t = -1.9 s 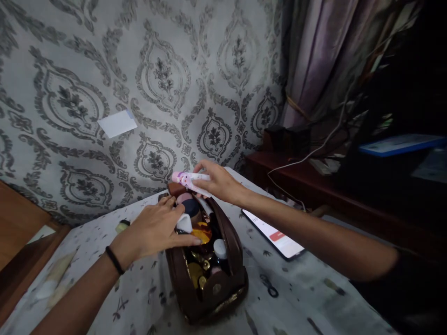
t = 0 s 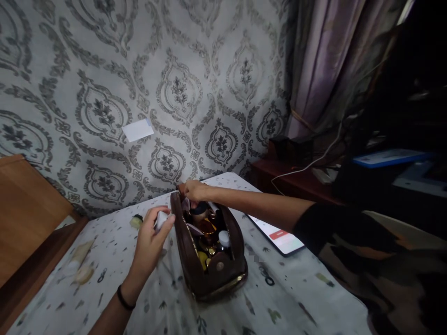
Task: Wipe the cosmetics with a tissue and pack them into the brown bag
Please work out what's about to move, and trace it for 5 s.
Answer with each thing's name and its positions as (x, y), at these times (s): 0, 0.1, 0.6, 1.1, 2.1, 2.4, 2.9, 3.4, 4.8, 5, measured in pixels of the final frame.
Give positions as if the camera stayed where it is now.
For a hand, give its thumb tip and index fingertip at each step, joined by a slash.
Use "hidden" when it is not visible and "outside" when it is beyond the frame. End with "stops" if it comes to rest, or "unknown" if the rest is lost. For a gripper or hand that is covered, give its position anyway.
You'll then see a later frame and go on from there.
white tissue: (161, 220) (158, 228) (141, 269) (93, 297) hidden hidden (155, 302) (156, 325) outside outside
green jar with dark lid: (137, 221) (137, 221) (137, 221) (137, 221) (139, 221) (134, 226) (146, 282) (155, 306) (148, 319) (150, 319)
left hand: (173, 214)/(171, 212) (168, 221)/(167, 219) (151, 263)/(153, 262) (102, 292)/(106, 289) (136, 229)/(136, 215) (135, 230)/(133, 225) (148, 290)/(150, 270) (157, 306)/(155, 304) (138, 302)/(149, 304) (133, 299)/(153, 307)

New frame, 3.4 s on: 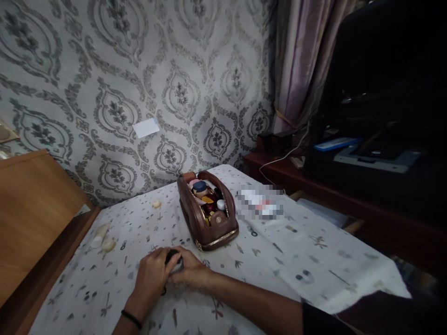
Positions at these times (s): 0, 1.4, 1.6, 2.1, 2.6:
white tissue: (176, 266) (162, 278) (163, 291) (161, 297) (160, 299)
green jar with dark lid: (173, 258) (170, 262) (171, 263) (169, 270) (166, 270)
left hand: (176, 253)/(173, 255) (164, 247)/(170, 253) (161, 245)/(173, 254) (162, 244)/(170, 254) (167, 255)/(164, 255)
right hand: (167, 283)/(165, 254) (159, 283)/(161, 251) (160, 283)/(161, 248) (162, 290)/(157, 255) (159, 288)/(159, 257)

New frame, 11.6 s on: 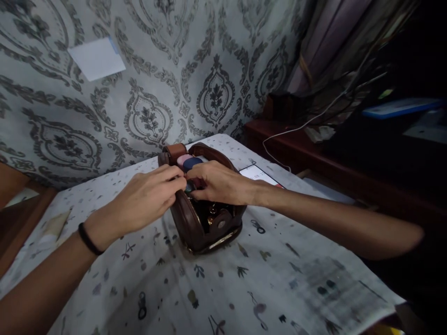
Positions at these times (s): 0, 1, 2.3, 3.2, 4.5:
white tissue: hidden (169, 261) (77, 263) (120, 287) (133, 294)
small cream jar with yellow lid: hidden (40, 266) (44, 261) (112, 316) (113, 326)
left hand: (174, 187)/(181, 192) (181, 217)/(175, 196) (78, 239)/(78, 239) (88, 259)/(109, 249) (131, 265)/(138, 264)
right hand: (194, 191)/(191, 192) (225, 187)/(215, 174) (123, 291)/(138, 286) (137, 271)/(144, 250) (130, 306)/(139, 265)

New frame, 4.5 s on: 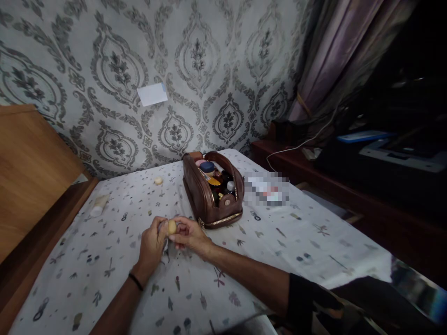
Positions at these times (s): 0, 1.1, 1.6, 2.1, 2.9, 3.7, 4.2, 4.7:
white tissue: (165, 242) (169, 221) (173, 227) (169, 228) (181, 221) (164, 223) (171, 216) (167, 221)
small cream jar with yellow lid: (171, 227) (173, 229) (179, 229) (177, 229) (176, 229) (174, 221) (178, 221) (176, 225)
left hand: (166, 221)/(167, 226) (176, 229)/(174, 220) (177, 231)/(180, 230) (177, 230)/(177, 219) (171, 229)/(179, 224) (165, 222)/(162, 219) (169, 224)/(168, 216) (172, 223)/(170, 221)
right hand: (169, 238)/(169, 225) (172, 237)/(172, 226) (173, 237)/(179, 227) (172, 237)/(178, 226) (169, 233)/(173, 228) (175, 226)/(179, 220) (174, 226)/(175, 224) (175, 226)/(175, 223)

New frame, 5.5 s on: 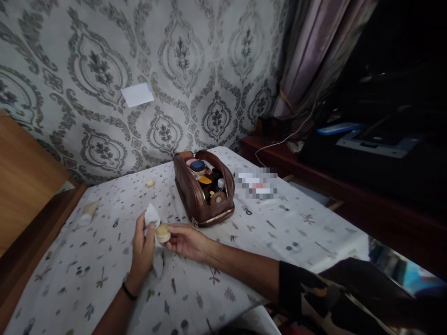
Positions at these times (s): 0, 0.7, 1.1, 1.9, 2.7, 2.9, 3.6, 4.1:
white tissue: (152, 221) (159, 230) (157, 235) (157, 231) (162, 252) (159, 256) (159, 238) (162, 239)
small cream jar with yellow lid: (163, 234) (163, 236) (164, 238) (164, 231) (164, 223) (163, 223) (205, 164) (200, 169)
left hand: (151, 222)/(151, 213) (163, 229)/(162, 232) (158, 227)/(157, 236) (166, 231)/(161, 227) (164, 228)/(162, 239) (163, 231)/(156, 248) (170, 232)/(158, 248) (173, 234)/(160, 247)
right hand: (166, 229)/(162, 228) (166, 231)/(167, 226) (164, 237)/(167, 229) (169, 226)/(164, 230) (166, 228)/(167, 223) (163, 232)/(165, 222) (205, 169)/(207, 160) (201, 170)/(203, 168)

